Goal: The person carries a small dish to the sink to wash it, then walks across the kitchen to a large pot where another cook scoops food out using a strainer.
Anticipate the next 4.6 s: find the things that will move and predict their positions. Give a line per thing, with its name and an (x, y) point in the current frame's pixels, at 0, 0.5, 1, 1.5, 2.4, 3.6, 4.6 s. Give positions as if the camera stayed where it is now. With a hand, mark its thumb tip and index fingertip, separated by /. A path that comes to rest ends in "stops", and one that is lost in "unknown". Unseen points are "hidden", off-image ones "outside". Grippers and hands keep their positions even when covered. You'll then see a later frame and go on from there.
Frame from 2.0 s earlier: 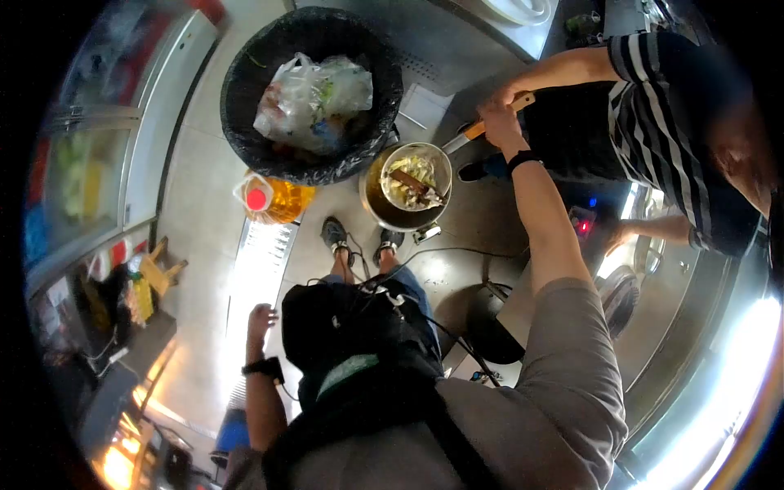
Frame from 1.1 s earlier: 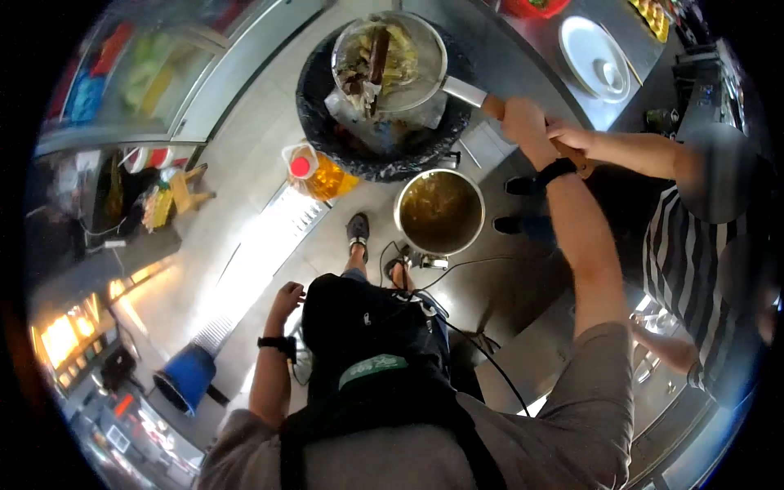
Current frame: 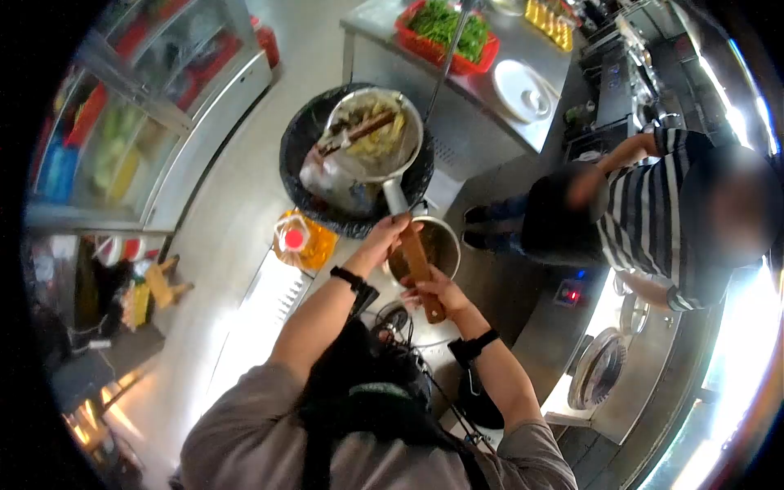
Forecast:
metal strainer with wooden handle: (382, 157) (387, 166) (389, 188) (446, 215) (438, 242) (418, 245) (431, 282)
left hand: (405, 221)/(411, 221) (362, 308)/(360, 298) (341, 399)/(341, 394) (330, 394)/(330, 388) (348, 371)/(348, 373) (357, 361)/(357, 366) (303, 365)/(304, 365)
right hand: (420, 283)/(413, 267) (426, 266)/(434, 241) (413, 279)/(422, 260) (451, 318)/(454, 302) (445, 277)/(446, 264) (430, 277)/(427, 271) (423, 346)/(425, 332)

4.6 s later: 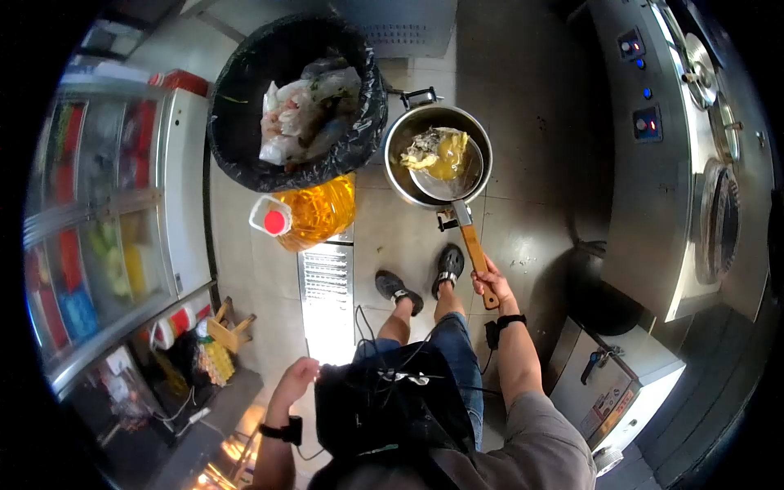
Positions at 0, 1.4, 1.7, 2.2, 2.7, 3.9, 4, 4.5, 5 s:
metal strainer with wooden handle: (451, 180) (473, 170) (478, 165) (480, 165) (448, 181) (464, 94) (416, 53) (273, 129) (422, 117)
left hand: (315, 369)/(319, 367) (327, 381)/(328, 376) (322, 381)/(325, 377) (320, 383)/(323, 377) (323, 386)/(324, 381) (317, 379)/(318, 372) (313, 380)/(315, 372) (292, 380)/(295, 377) (281, 378)/(284, 371)
right hand: (479, 276)/(478, 253) (463, 280)/(471, 264) (465, 281)/(474, 264) (466, 286)/(476, 267) (435, 283)/(444, 269) (469, 291)/(488, 253) (454, 276)/(474, 230) (373, 224)/(349, 192) (487, 300)/(495, 249)

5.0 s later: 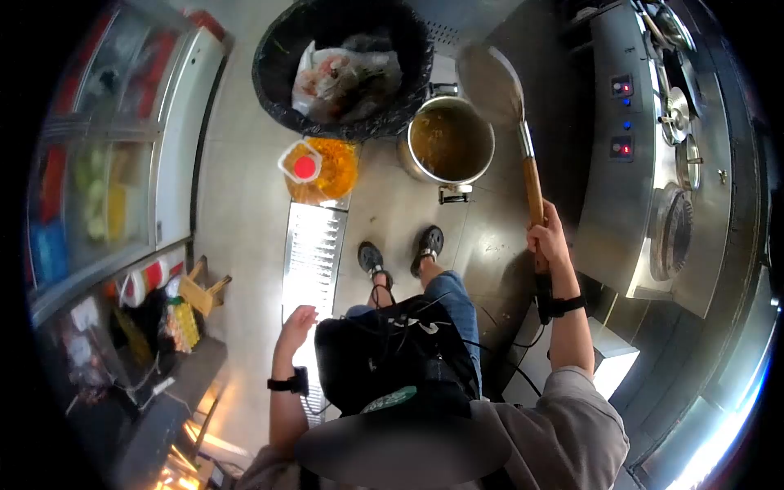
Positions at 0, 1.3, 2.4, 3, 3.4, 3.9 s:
metal strainer with wooden handle: (507, 104) (473, 116) (450, 133) (450, 121) (462, 114) (472, 138)
left hand: (314, 316)/(315, 310) (385, 248)/(387, 245) (377, 251)/(377, 250) (381, 246)/(382, 244) (382, 242)/(382, 241) (388, 237)/(389, 235)
right hand: (532, 229)/(536, 198) (467, 146)/(473, 139) (469, 157)/(465, 152) (463, 152)/(463, 142) (484, 135)/(484, 129) (489, 161)/(490, 162)

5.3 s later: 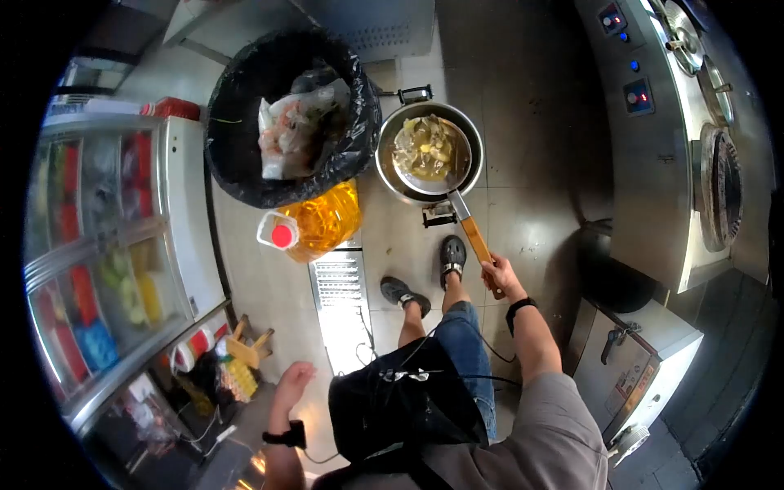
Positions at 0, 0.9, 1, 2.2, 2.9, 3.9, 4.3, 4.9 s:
metal strainer with wooden handle: (439, 169) (443, 159) (443, 158) (472, 117) (268, 148) (448, 162) (419, 168) (426, 169)
left hand: (310, 371)/(311, 366) (351, 362)/(355, 356) (354, 361)/(357, 355) (344, 362)/(344, 354) (309, 396)/(310, 391) (345, 379)/(347, 372) (355, 365)/(358, 359) (364, 361)/(367, 355)
right hand: (483, 261)/(481, 257) (493, 259)/(490, 254) (494, 261)/(491, 255) (541, 267)/(538, 247) (379, 217)/(353, 191) (438, 192)/(440, 193) (420, 178)/(426, 175) (430, 186)/(430, 188)

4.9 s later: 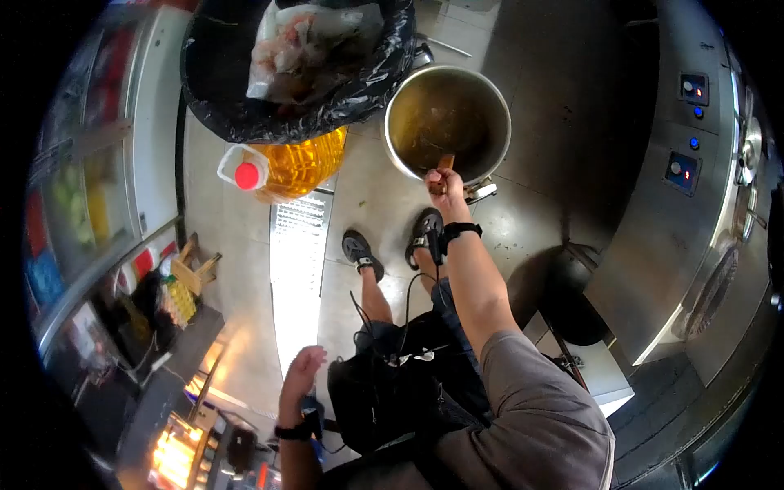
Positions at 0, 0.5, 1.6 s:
metal strainer with wooden handle: (443, 147) (444, 122) (433, 133)
right hand: (440, 168)/(440, 171) (455, 174)/(457, 175) (480, 192)/(487, 196)

